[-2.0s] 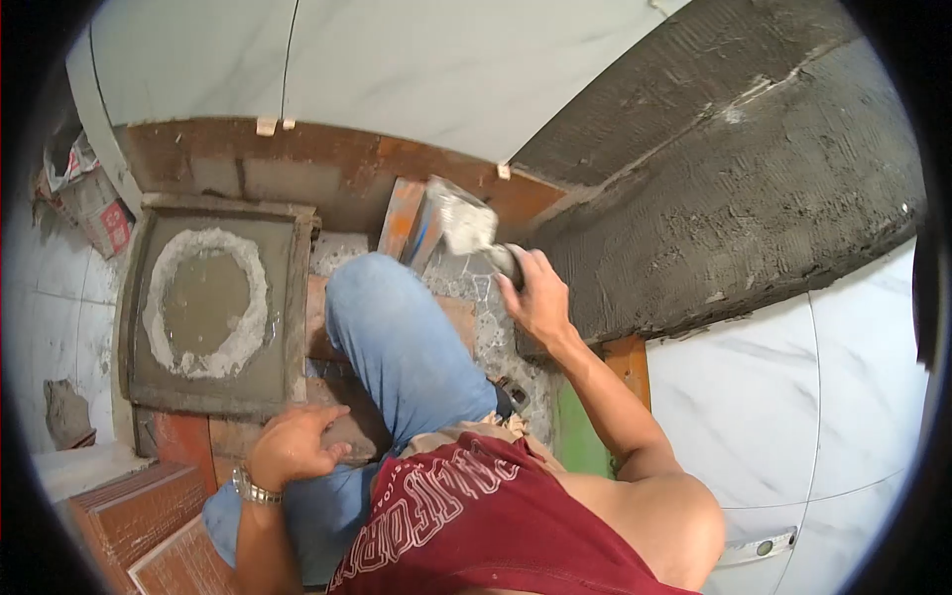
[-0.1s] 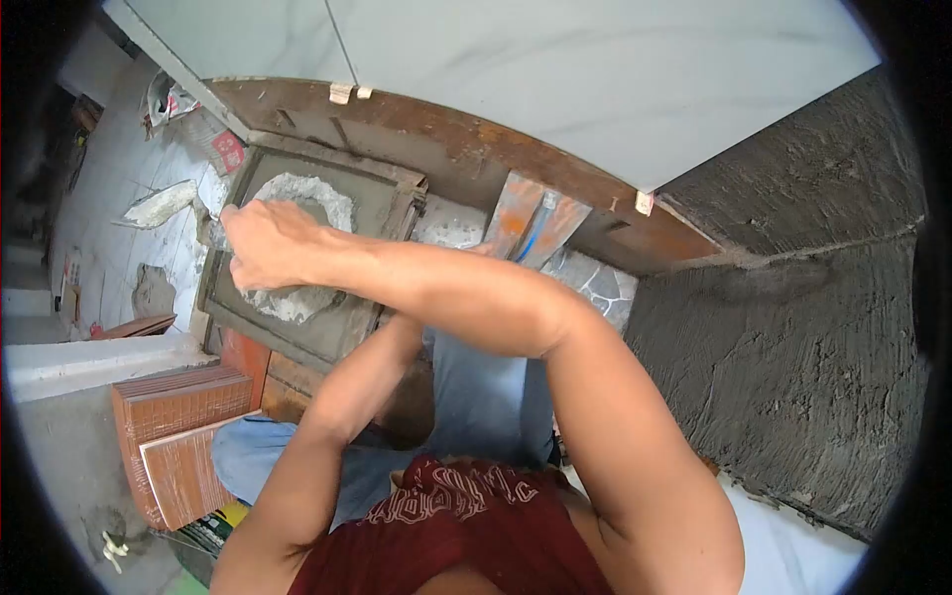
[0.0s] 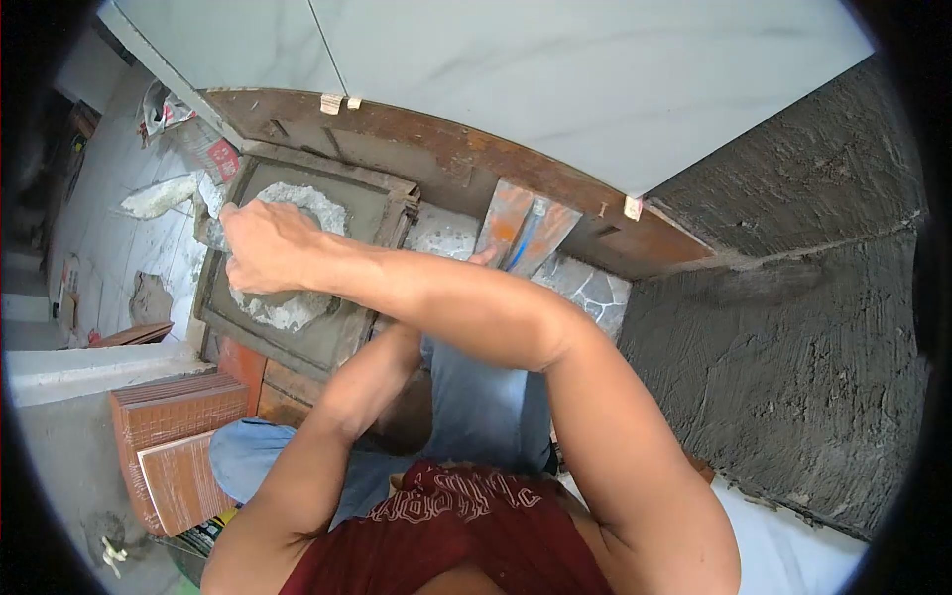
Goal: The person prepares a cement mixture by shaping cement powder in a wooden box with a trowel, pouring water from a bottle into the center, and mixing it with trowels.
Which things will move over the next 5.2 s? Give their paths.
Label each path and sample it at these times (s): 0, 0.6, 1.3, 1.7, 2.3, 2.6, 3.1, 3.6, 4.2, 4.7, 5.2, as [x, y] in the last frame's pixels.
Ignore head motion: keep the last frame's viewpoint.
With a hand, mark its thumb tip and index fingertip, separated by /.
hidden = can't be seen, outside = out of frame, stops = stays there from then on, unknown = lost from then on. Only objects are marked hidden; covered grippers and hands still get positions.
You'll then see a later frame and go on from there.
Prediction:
pointed masonry trowel: [196, 193] [214, 236] [188, 284] [242, 306] [241, 318] [217, 208] [237, 223] [252, 252] [280, 223] [248, 228] [211, 195]
rectangular finishing trowel with blue handle: [524, 235] [500, 268] [102, 373] [101, 356] [114, 325] [140, 350] [159, 355] [158, 361] [159, 363] [181, 381] [137, 353]
left hand: [408, 326]/[422, 301] [486, 292]/[479, 267] [132, 312]/[132, 321] [130, 308]/[130, 320] [157, 284]/[146, 301] [183, 306]/[167, 300] [202, 315]/[191, 295] [213, 322]/[201, 312] [203, 328]/[201, 316] [234, 340]/[245, 333] [176, 313]/[170, 301]
right hand: [241, 259]/[247, 230] [236, 271]/[252, 237] [206, 329]/[211, 325] [248, 333]/[252, 336] [248, 339]/[252, 337] [234, 248]/[249, 229] [260, 262]/[273, 261] [272, 274]/[281, 245] [319, 232]/[306, 208] [281, 243]/[275, 213] [259, 232]/[267, 227]

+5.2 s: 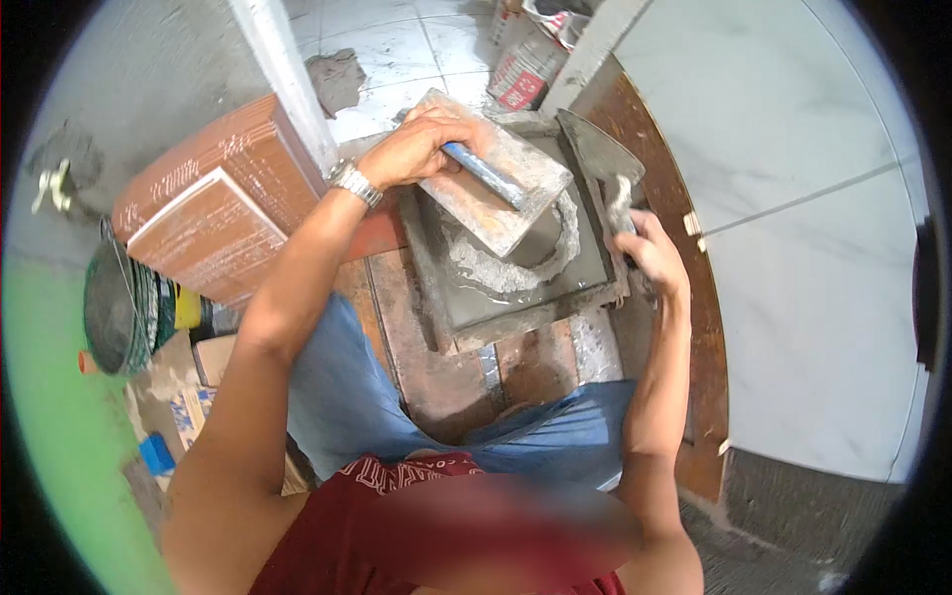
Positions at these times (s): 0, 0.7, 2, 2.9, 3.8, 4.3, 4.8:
pointed masonry trowel: [619, 174] [614, 175] [620, 165] [586, 171] [573, 192] [567, 192] [590, 191]
rectangular finishing trowel with blue handle: [482, 170] [512, 150] [494, 170] [469, 120] [438, 105] [446, 118] [450, 104]
left hand: [459, 163]/[472, 152] [494, 164]/[494, 137] [484, 172]/[477, 138] [460, 142]/[473, 112] [425, 91]/[427, 94] [436, 105]/[436, 108] [438, 79]/[436, 84]
right hand: [618, 245]/[619, 247] [594, 205]/[592, 205] [593, 205]/[598, 208] [560, 222]/[573, 228] [536, 221]/[536, 224] [529, 217]/[533, 228] [549, 220]/[549, 221]

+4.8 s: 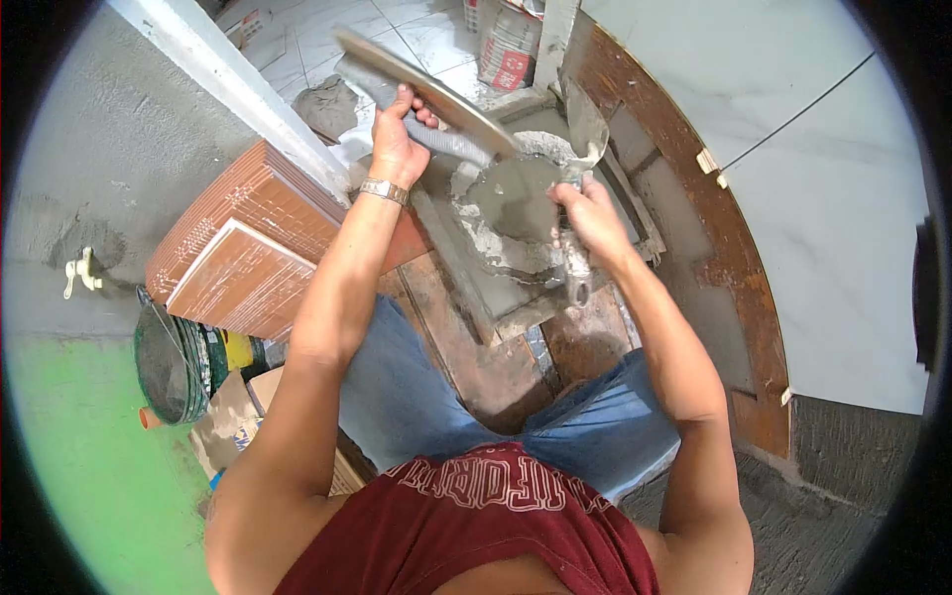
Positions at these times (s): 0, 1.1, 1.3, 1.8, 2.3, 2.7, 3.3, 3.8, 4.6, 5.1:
pointed masonry trowel: [586, 152] [554, 207] [573, 188] [568, 188] [581, 192] [551, 191] [544, 204] [577, 170] [540, 165] [540, 139]
rectangular finishing trowel with blue handle: [425, 104] [479, 133] [481, 135] [506, 160] [470, 147] [497, 140] [481, 131] [429, 105] [449, 101] [424, 102]
left hand: [406, 84]/[407, 89] [503, 155]/[478, 120] [503, 157]/[474, 116] [527, 180]/[500, 133] [497, 163]/[470, 127] [522, 162]/[493, 123] [505, 149]/[477, 115] [451, 144]/[445, 114] [464, 122]/[424, 111] [429, 107]/[395, 92]
right hand: [551, 191]/[553, 192] [545, 233]/[549, 243] [587, 241]/[600, 222] [585, 229]/[584, 212] [609, 238]/[615, 212] [543, 205]/[539, 215] [543, 223]/[544, 234] [562, 227]/[572, 221] [502, 218]/[503, 222] [533, 197]/[542, 188]

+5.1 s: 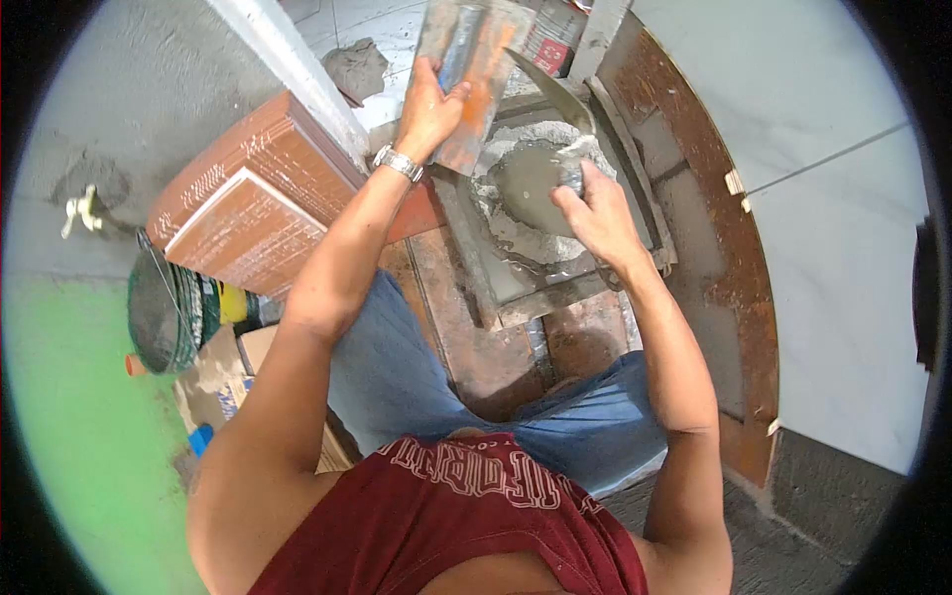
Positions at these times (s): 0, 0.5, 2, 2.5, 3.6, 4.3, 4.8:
pointed masonry trowel: [577, 131] [629, 130] [593, 156] [581, 136] [615, 195] [633, 205] [644, 210]
rectangular finishing trowel with blue handle: [461, 74] [425, 77] [404, 100] [391, 91] [430, 133] [434, 136] [430, 130]
left hand: [466, 81]/[433, 60] [419, 55]/[393, 44] [375, 68]/[375, 53] [378, 63]/[378, 56] [393, 70]/[399, 58] [401, 71]/[406, 68] [394, 71]/[399, 67]
right hand: [561, 188]/[571, 180] [603, 183]/[610, 175] [608, 193]/[624, 180] [598, 162]/[609, 151] [649, 211]/[655, 213] [664, 233]/[668, 230] [680, 244]/[683, 232]

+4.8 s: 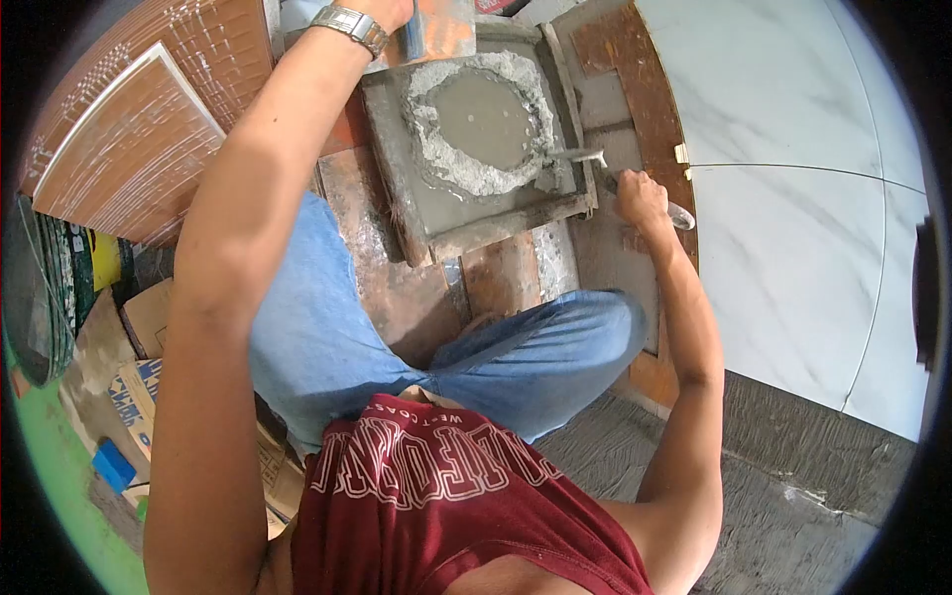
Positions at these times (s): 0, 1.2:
pointed masonry trowel: [592, 158] [547, 64]
rectangular finishing trowel with blue handle: [427, 27] outside
right hand: [624, 194]/[627, 184] [563, 83]/[571, 77]

